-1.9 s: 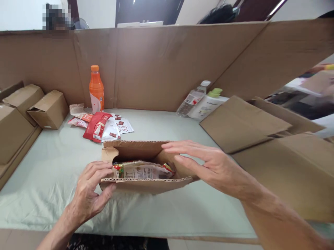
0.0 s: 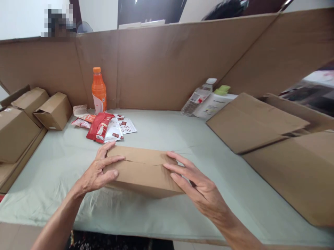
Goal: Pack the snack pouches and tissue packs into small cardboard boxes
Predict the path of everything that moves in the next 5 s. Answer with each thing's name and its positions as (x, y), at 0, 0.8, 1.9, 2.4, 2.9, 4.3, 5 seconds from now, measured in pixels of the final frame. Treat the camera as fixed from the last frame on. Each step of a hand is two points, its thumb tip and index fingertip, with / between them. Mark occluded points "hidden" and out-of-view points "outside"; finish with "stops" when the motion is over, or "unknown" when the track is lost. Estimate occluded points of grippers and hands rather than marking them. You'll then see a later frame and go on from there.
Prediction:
small plain cardboard box: (144, 171) (54, 162) (35, 136) stops
taped cardboard box with barcode: (297, 174) (297, 174) (297, 174) (297, 174) (297, 174) hidden (161, 184)
red snack pouch: (100, 127) (100, 127) (100, 127) (100, 127) (122, 137) stops
pink snack pouch: (81, 123) (81, 123) (81, 123) (86, 125) (110, 128) stops
left hand: (117, 173)/(126, 158) (41, 185)/(36, 173) (74, 136)/(68, 127) (89, 121)/(86, 120) (110, 133)/(108, 130) (108, 136)/(105, 133) (116, 200)/(108, 154)
right hand: (172, 173)/(163, 166) (103, 156)/(103, 146) (105, 174)/(99, 171) (104, 172)/(99, 171) (103, 170)/(98, 170) unknown

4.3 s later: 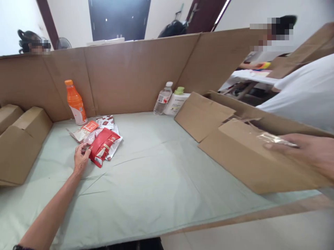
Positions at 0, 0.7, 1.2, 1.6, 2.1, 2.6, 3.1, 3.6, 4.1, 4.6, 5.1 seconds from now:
taped cardboard box with barcode: hidden (110, 189) (118, 189) (103, 205) (104, 203) (103, 203) (103, 202) (103, 200) (110, 196) (114, 194) (112, 196)
red snack pouch: (104, 146) (96, 147) (96, 147) (96, 147) (96, 148) (96, 148) (95, 148) (107, 151) (129, 148) (131, 148) (133, 148)
left hand: (89, 147)/(87, 144) (92, 213)/(85, 166) (94, 214)/(83, 169) (60, 244)/(61, 186) (64, 238)/(63, 183) (66, 238)/(66, 183) (70, 235)/(66, 183) (75, 229)/(65, 182) (82, 223)/(72, 179) (84, 219)/(79, 179) (82, 226)/(78, 180)

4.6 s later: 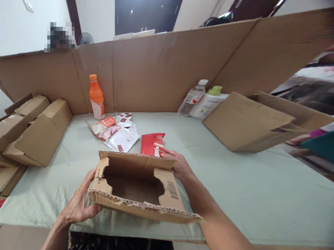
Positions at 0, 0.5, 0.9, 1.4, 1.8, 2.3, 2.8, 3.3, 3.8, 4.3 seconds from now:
taped cardboard box with barcode: (136, 186) (137, 187) (140, 188) (142, 192) (149, 203) (149, 198) (148, 190) (144, 182) (146, 187) (146, 179)
red snack pouch: (152, 144) (153, 145) (178, 143) (216, 125) (135, 181) (137, 180) (133, 183) (132, 189) (141, 189) (141, 189)
left hand: (102, 203)/(98, 167) (103, 208)/(99, 167) (102, 205)/(108, 175) (102, 209)/(118, 195) (114, 219)/(124, 199) (109, 213)/(117, 192) (107, 205)/(114, 193) (109, 197)/(120, 177) (109, 200)/(120, 183) (113, 188)/(119, 181)
right hand: (161, 154)/(158, 150) (156, 153)/(159, 152) (178, 148)/(181, 145) (195, 165)/(207, 160) (158, 187)/(149, 184) (162, 180)/(149, 182) (149, 179)/(149, 190) (146, 185)/(147, 198) (169, 127)/(168, 128) (134, 138)/(136, 137)

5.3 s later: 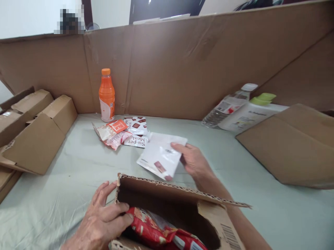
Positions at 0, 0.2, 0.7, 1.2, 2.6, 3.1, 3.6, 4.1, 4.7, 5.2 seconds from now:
taped cardboard box with barcode: (172, 217) (171, 217) (176, 229) (176, 231) (154, 230) (154, 216) (157, 203) (156, 203) (155, 201) (155, 205)
white sachet with brown print: (162, 156) (186, 166) (178, 165) hidden (130, 209) (150, 205) stops
pink snack pouch: (117, 140) (117, 140) (117, 140) (117, 140) (117, 140) (117, 140) (115, 140) (114, 140) (114, 140) (120, 149)
left hand: (134, 244)/(135, 217) outside/(135, 218) (120, 239)/(136, 220) (121, 238)/(137, 223) (107, 249)/(120, 213) (106, 228)/(120, 202) (106, 221)/(120, 196) (112, 231)/(118, 199) (109, 225)/(118, 198) (113, 238)/(117, 199)
right hand: (167, 144)/(171, 145) (174, 148)/(179, 154) (185, 164)/(189, 169) unknown

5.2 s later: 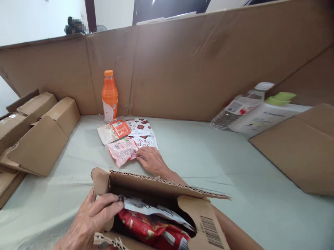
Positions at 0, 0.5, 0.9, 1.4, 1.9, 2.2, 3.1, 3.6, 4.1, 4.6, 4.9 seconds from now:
taped cardboard box with barcode: (159, 212) (157, 212) (158, 217) (159, 218) (159, 222) (159, 224) (159, 219) (161, 218) (162, 218) (160, 219) (161, 213)
pink snack pouch: (123, 151) (123, 152) (137, 161) (141, 162) (234, 155) (221, 193) (171, 200) (149, 203) (139, 196) (131, 196) (130, 194)
left hand: (114, 245)/(120, 204) (106, 233)/(120, 203) (104, 233)/(124, 206) (103, 233)/(123, 210) (105, 230)/(123, 211) (107, 230)/(123, 214) (108, 230)/(123, 210) (106, 232)/(123, 214) (106, 232)/(123, 214) (108, 232)/(121, 215) (106, 229)/(121, 215)
right hand: (137, 156)/(134, 157) (135, 158)/(129, 152) (151, 159)/(147, 163) (154, 167)/(147, 164) (221, 163)/(223, 166) (219, 197)/(219, 200) unknown

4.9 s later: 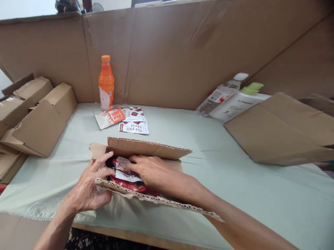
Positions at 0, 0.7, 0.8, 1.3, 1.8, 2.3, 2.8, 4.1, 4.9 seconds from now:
taped cardboard box with barcode: (146, 174) (146, 177) (144, 176) (147, 179) (147, 179) (147, 177) (146, 178) (138, 179) (90, 161)
pink snack pouch: (123, 165) (133, 168) (133, 168) (133, 168) (133, 168) (133, 168) hidden hidden hidden
left hand: (103, 189)/(115, 178) (100, 190)/(107, 178) (102, 190)/(108, 177) (110, 186)/(110, 168) (110, 178)/(109, 160) (110, 177)/(110, 158) (110, 177)/(115, 165) (113, 200)/(110, 170) (73, 182)/(64, 171)
right hand: (137, 177)/(118, 167) (151, 161)/(137, 156) (152, 160)/(139, 152) (160, 157)/(148, 153) (191, 160)/(177, 156) (179, 161)/(179, 146) (175, 183)/(167, 177) (175, 196)/(167, 172) (115, 170)/(117, 154)

